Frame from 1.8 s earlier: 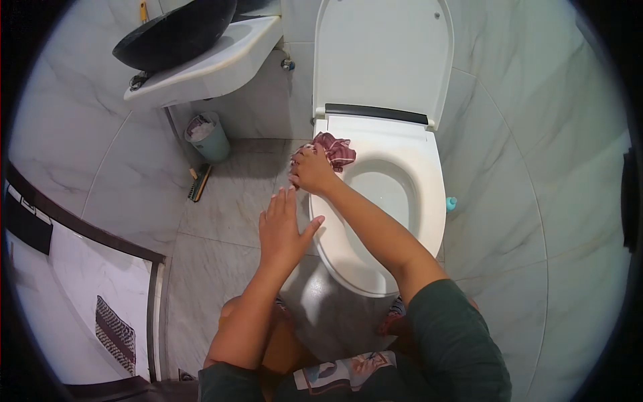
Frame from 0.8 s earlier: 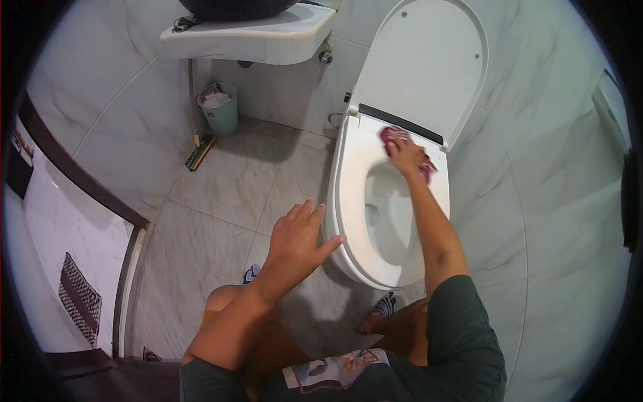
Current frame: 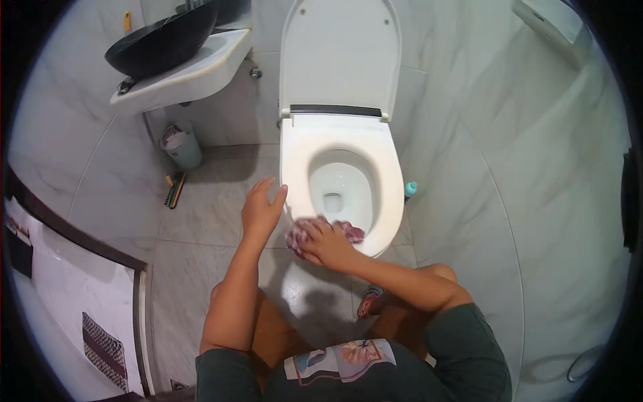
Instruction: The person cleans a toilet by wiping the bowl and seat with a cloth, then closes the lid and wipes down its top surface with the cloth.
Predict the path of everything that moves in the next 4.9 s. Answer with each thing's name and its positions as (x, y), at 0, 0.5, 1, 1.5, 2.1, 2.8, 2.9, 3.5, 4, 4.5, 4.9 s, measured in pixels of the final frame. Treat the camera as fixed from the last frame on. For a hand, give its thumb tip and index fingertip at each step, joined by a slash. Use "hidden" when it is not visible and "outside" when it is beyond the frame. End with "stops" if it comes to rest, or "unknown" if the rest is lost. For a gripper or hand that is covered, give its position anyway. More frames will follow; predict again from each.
maroon checked cloth: (321, 235) (381, 232) (378, 130) (376, 120) (392, 206) (337, 246) (329, 235) (282, 124) (315, 74) (346, 104) (392, 141)
left hand: (285, 189)/(271, 181) (288, 202)/(276, 192) (289, 214)/(282, 197) (292, 207)/(283, 195) (309, 207)/(297, 197) (279, 216)/(272, 203) (282, 220)/(274, 206) (291, 222)/(283, 204) (304, 224)/(301, 200) (309, 211)/(300, 199) (301, 195)/(291, 187)
right hand: (308, 255)/(306, 245) (381, 248)/(375, 235) (378, 133)/(385, 119) (376, 121)/(383, 109) (392, 217)/(395, 200) (324, 259)/(317, 238) (307, 250)/(300, 230) (287, 123)/(283, 116) (308, 81)/(311, 66) (343, 109)/(338, 103) (393, 130)/(393, 128)

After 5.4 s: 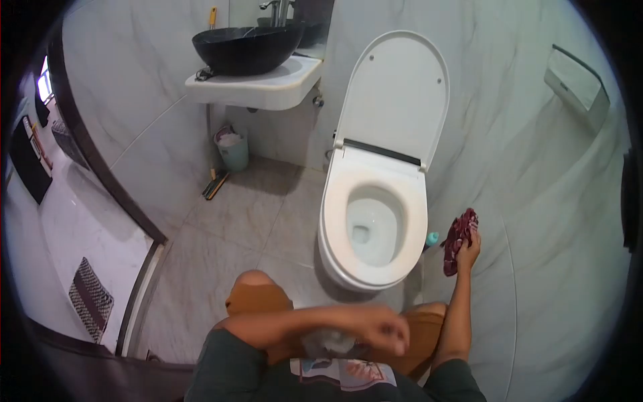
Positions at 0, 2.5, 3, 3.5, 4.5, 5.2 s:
maroon checked cloth: (459, 239) hidden hidden (434, 267) (420, 202) (422, 180)

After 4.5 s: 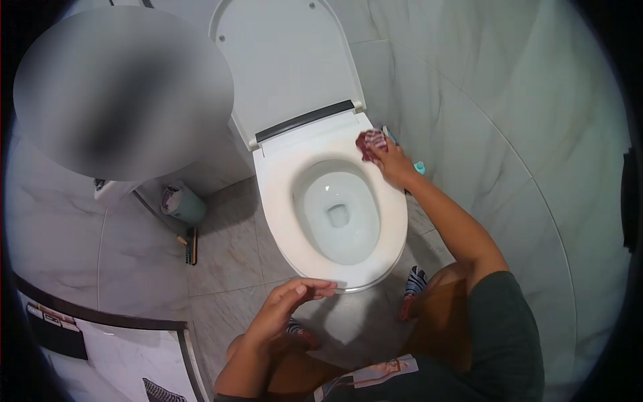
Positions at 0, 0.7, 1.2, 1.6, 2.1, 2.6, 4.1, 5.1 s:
maroon checked cloth: (372, 145) (361, 117) (401, 248) (289, 290) (261, 229) (253, 162) (385, 250) (312, 317)
left hand: (304, 284)/(326, 283) (295, 263)/(308, 259) (310, 272)/(314, 267) (248, 264)/(248, 252) (250, 302)/(245, 284) (241, 283)/(242, 268) (292, 271)/(288, 263) (292, 278)/(293, 284)
right hand: (376, 163)/(369, 146) (363, 131)/(361, 117) (400, 256)/(392, 241) (312, 306)/(291, 288) (264, 234)/(262, 229) (248, 164)/(248, 160) (394, 278)/(395, 265) (324, 325)/(314, 297)

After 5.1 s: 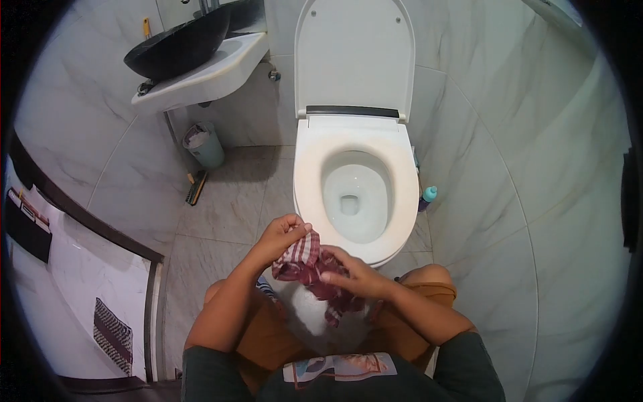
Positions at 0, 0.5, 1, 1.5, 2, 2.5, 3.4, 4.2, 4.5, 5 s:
maroon checked cloth: (313, 268) (314, 272) (317, 278) (344, 256) (352, 236) (344, 240) (337, 255) (358, 248) (345, 244) (325, 256)
left hand: (309, 227)/(306, 234) (325, 249)/(323, 254) (325, 264)/(325, 262) (308, 263)/(305, 254) (261, 227)/(260, 226) (270, 216)/(274, 219) (338, 245)/(341, 221) (313, 232)/(313, 233) (306, 232)/(307, 228) (283, 244)/(295, 235)
right hand: (326, 276)/(322, 250) (323, 281)/(330, 266) (339, 259)/(335, 262) (388, 228)/(380, 227) (454, 199)/(443, 201) (430, 204)/(420, 199) (345, 249)/(342, 248) (407, 214)/(402, 203) (396, 211)/(391, 203) (357, 256)/(348, 233)

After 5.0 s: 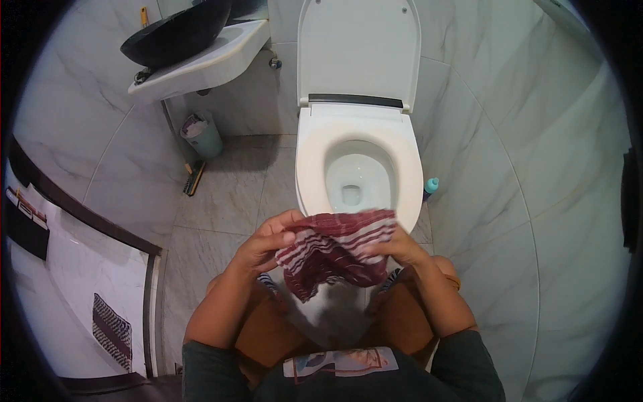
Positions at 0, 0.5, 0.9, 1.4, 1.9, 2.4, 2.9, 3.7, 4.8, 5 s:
maroon checked cloth: (334, 248) (345, 242) (350, 250) (310, 225) (293, 226) (362, 237) (352, 221) (331, 224) (345, 256) (354, 266)
left hand: (292, 236)/(303, 227) (313, 236)/(324, 216) (305, 222)/(319, 212) (269, 199)/(282, 193) (246, 190)/(260, 179) (318, 241)/(325, 215) (285, 207)/(301, 204) (252, 203)/(260, 196) (323, 240)/(317, 213) (331, 254)/(328, 216)
right hand: (366, 248)/(356, 225) (396, 209)/(379, 207) (385, 235)/(371, 219) (356, 263)/(347, 237) (351, 265)/(341, 252) (437, 208)/(410, 197) (402, 221)/(399, 193) (401, 215)/(404, 209) (356, 244)/(348, 230) (377, 236)/(367, 222)

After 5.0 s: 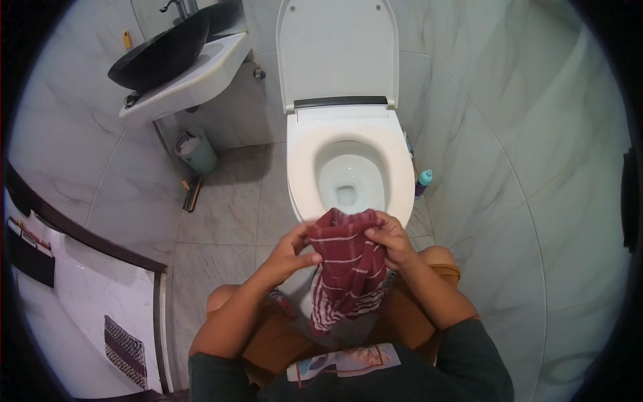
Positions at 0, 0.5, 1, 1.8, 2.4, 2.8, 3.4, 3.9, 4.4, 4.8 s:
maroon checked cloth: (348, 263) (332, 232) (357, 230) (322, 237) (308, 230) (292, 163) (298, 134) (312, 199) (395, 226) (403, 201)
left hand: (323, 253)/(318, 217) (310, 233)/(310, 213) (345, 282)/(350, 263) (290, 230)/(295, 223) (259, 227)/(268, 222) (272, 229)/(281, 224) (274, 205)/(281, 204) (287, 209)/(278, 200) (296, 213)/(288, 204) (290, 211)/(285, 198)
right hand: (367, 231)/(356, 218) (357, 240)/(364, 191) (375, 221)/(382, 176) (343, 240)/(336, 214) (306, 251)/(292, 222) (276, 172)/(276, 155) (277, 142)/(282, 125) (296, 222)/(291, 199) (393, 252)/(380, 232) (397, 211)/(394, 192)

